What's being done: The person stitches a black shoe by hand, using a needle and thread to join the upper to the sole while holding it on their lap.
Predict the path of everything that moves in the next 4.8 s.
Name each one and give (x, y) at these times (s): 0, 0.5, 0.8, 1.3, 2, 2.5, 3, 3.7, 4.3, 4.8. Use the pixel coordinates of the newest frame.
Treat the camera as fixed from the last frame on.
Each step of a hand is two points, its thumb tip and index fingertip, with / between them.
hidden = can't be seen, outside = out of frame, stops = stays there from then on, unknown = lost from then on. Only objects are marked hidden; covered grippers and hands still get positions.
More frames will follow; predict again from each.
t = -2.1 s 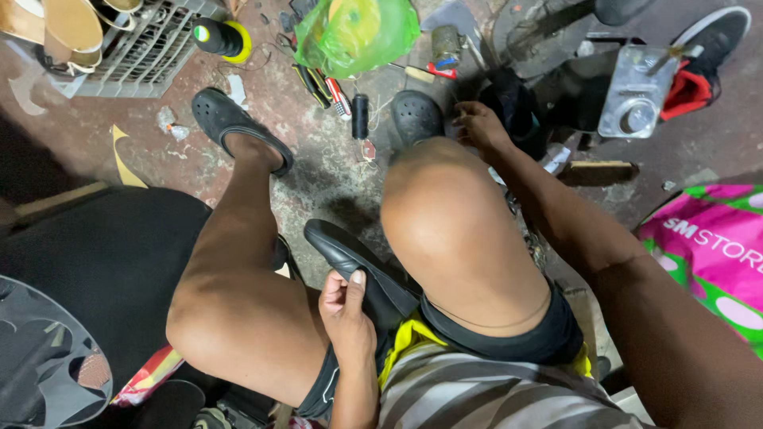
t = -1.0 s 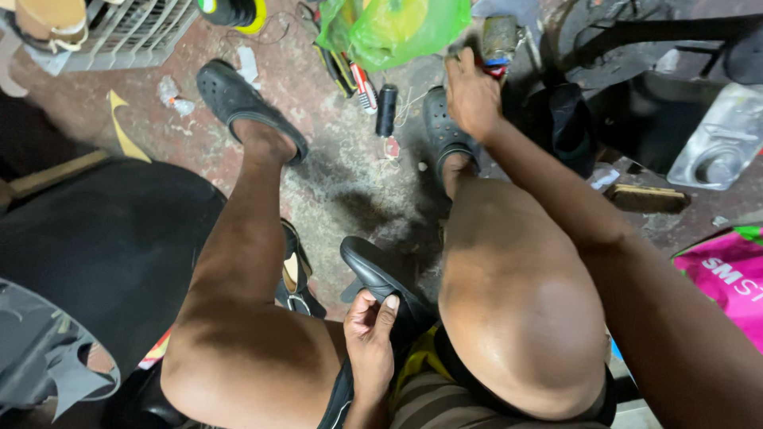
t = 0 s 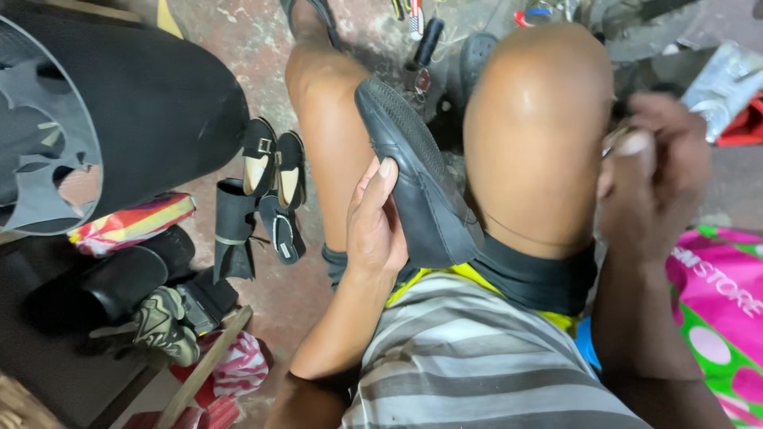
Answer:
black leather shoe: (417, 179) (397, 218) (384, 224) (376, 224) (358, 232) (349, 225) (349, 214) (349, 205) stops
wooden-handled stitching awl: (615, 143) (484, 245) (456, 247) (441, 242) (433, 248) (423, 242) hidden hidden hidden hidden
left hand: (388, 167)/(402, 141) (378, 215)/(392, 181) (366, 228)/(381, 191) (359, 230)/(374, 200) (331, 234)/(348, 195) (334, 230)/(344, 192) (339, 227)/(342, 191) (342, 226)/(342, 188) stops
right hand: (643, 144)/(652, 120) (448, 268)/(450, 234) (429, 268)/(412, 244) (433, 263)/(404, 242) (418, 276)/(392, 256) (406, 271)/(380, 248) (397, 275)/(373, 247) (391, 271)/(367, 244) (387, 268)/(366, 241) (385, 264)/(365, 241)

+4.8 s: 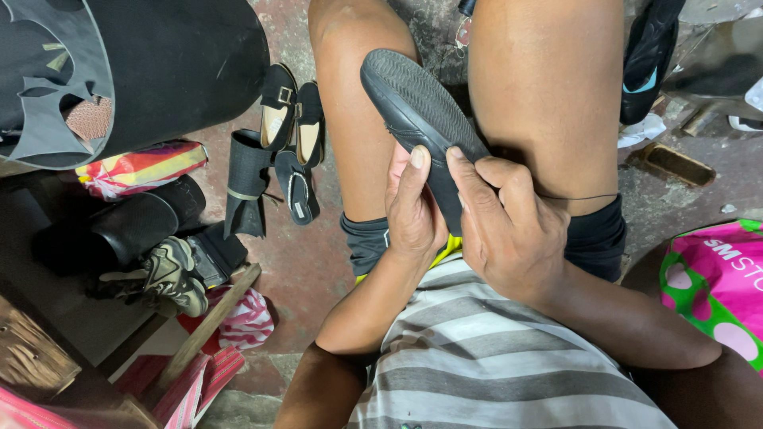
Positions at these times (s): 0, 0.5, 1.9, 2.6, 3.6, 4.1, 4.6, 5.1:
black leather shoe: (428, 131) (426, 131) (435, 162) (431, 158) (429, 150) (452, 164) (438, 159) (434, 157)
wooden-handled stitching awl: hidden hidden (484, 209) hidden hidden (502, 171) (478, 202) hidden
left hand: (420, 152)/(426, 113) (421, 155)/(425, 114) (423, 177)/(436, 141) (429, 175)/(439, 153) (430, 174)/(436, 144) (443, 181)/(457, 153) (440, 185)/(445, 165) (442, 180)/(447, 163)
right hand: (464, 188)/(457, 153) (465, 187)/(455, 153) (483, 207)/(466, 174) (470, 209)/(456, 173) (463, 195)/(446, 161) (488, 169)/(473, 127) (480, 208)/(465, 173) (475, 210)/(458, 174)

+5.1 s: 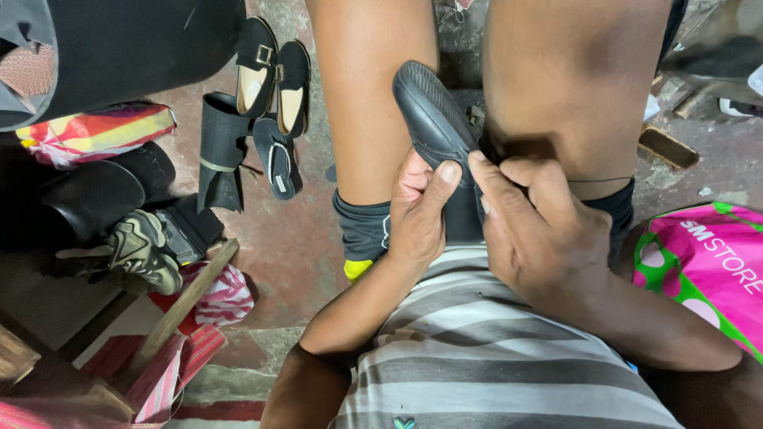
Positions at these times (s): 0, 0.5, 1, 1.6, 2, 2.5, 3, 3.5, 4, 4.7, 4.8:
black leather shoe: (445, 141) (442, 137) (441, 133) (439, 129) (439, 130) (457, 145) (464, 143) (457, 133) (457, 133) (468, 150) (468, 150)
left hand: (453, 167)/(458, 147) (455, 166)/(459, 140) (456, 165)/(459, 139) (459, 166)/(460, 138) (458, 166)/(459, 137) (429, 159)/(454, 145) (483, 161)/(482, 147) (477, 159)/(479, 145) (481, 162)/(481, 144) (475, 169)/(477, 154) (475, 170)/(478, 153)
right hand: (492, 205)/(478, 164) (486, 193)/(473, 153) (484, 188)/(470, 147) (478, 174)/(464, 133) (474, 170)/(460, 129) (499, 160)/(480, 123) (522, 186)/(514, 143) (507, 173)/(499, 124) (505, 167)/(495, 116) (518, 162)/(493, 118) (519, 170)/(490, 127)

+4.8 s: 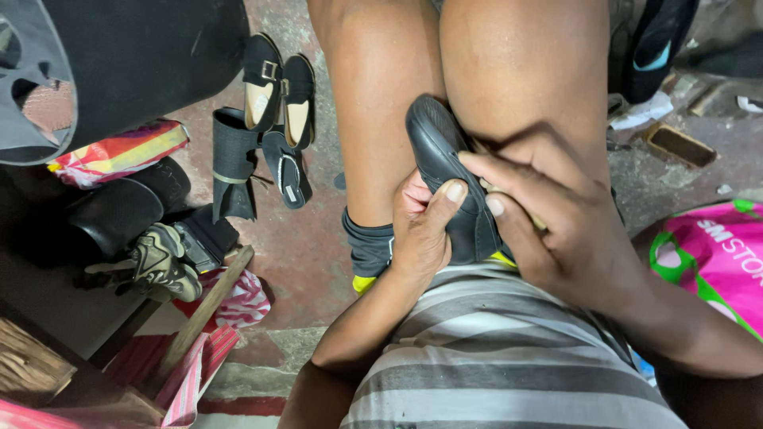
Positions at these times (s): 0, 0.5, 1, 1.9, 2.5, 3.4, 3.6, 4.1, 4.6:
black leather shoe: (453, 169) (441, 155) (440, 151) (460, 190) (478, 197) (460, 170) (452, 163) (446, 155) (444, 153)
wooden-handled stitching awl: (503, 193) hidden hidden hidden (573, 242) hidden hidden hidden hidden
left hand: (461, 188)/(463, 171) (464, 183)/(466, 166) (466, 182)/(466, 163) (435, 196)/(456, 193) (454, 187)/(470, 198) (445, 173)/(468, 162) (439, 167)/(463, 169) (437, 163)/(457, 157) (434, 158)/(456, 155)
right hand: (495, 197)/(464, 157) (477, 190)/(465, 149) (467, 178)/(455, 134) (511, 198)/(486, 174) (558, 227)/(552, 198) (504, 204)/(492, 161) (489, 193)/(473, 150) (471, 182)/(451, 136) (456, 167)/(434, 122)

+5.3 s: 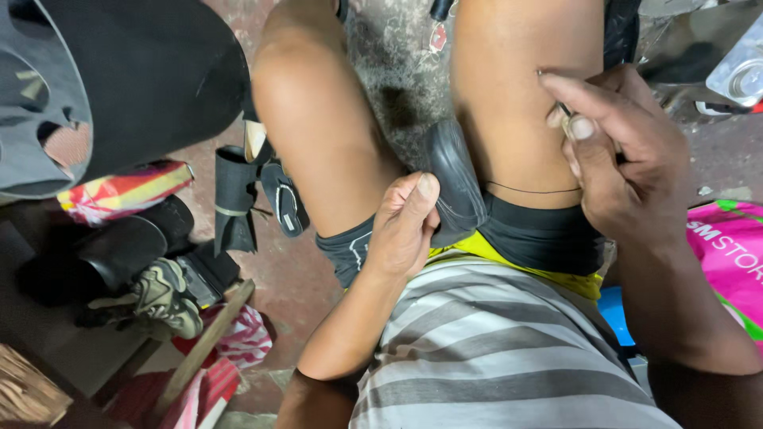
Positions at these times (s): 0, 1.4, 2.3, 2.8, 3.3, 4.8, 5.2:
black leather shoe: (454, 181) (465, 158) (471, 162) (485, 156) (481, 150) (489, 154) (490, 153)
wooden-handled stitching awl: (565, 117) (524, 183) (546, 195) (560, 192) (553, 186) (570, 160) (618, 186)
left hand: (424, 184)/(429, 210) (437, 135)/(456, 148) (434, 144)/(463, 139) (470, 143)/(489, 145) (469, 152)/(482, 151) (463, 145)/(480, 149) (461, 138)/(478, 145)
right hand: (577, 117)/(550, 87) (514, 175)/(503, 145) (524, 182)/(516, 152) (542, 178)/(537, 149) (541, 171)/(535, 141) (574, 178)/(563, 133) (605, 167)/(602, 136)

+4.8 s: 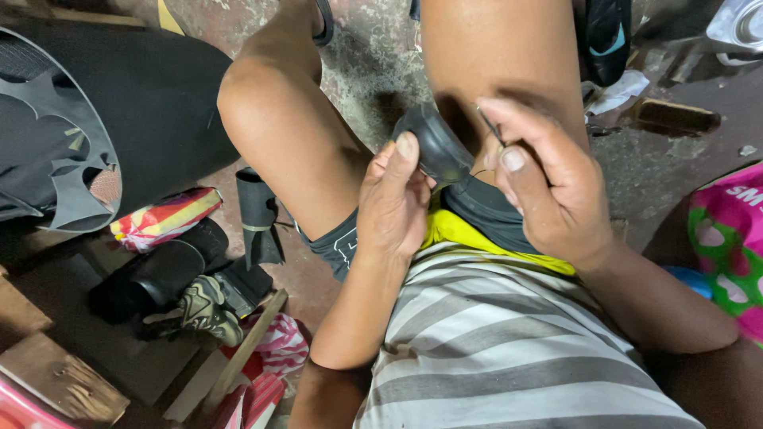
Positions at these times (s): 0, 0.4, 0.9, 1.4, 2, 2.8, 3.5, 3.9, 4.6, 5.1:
black leather shoe: (434, 145) (436, 144) (432, 137) (424, 137) (425, 140) (432, 157) (422, 148) (426, 148) (409, 143) (419, 149)
wooden-handled stitching awl: (501, 143) (545, 164) (513, 182) (505, 183) (497, 184) (534, 185) (523, 167) (507, 189) (493, 195) (501, 198)
left hand: (405, 140)/(427, 142) (404, 134)/(426, 138) (415, 140)/(434, 134) (450, 158)/(444, 146) (454, 163)/(449, 150) (481, 188)/(468, 176) (425, 178)/(436, 158) (408, 166)/(427, 134) (448, 177)/(434, 160) (470, 184)/(453, 167)
right hand: (507, 160)/(489, 117) (531, 146)/(519, 115) (493, 170)/(476, 136) (503, 175)/(493, 146) (498, 175)/(489, 147) (505, 177)/(506, 142) (534, 177)/(513, 130) (504, 186)/(496, 137) (497, 192)/(481, 165) (504, 198)/(495, 173)

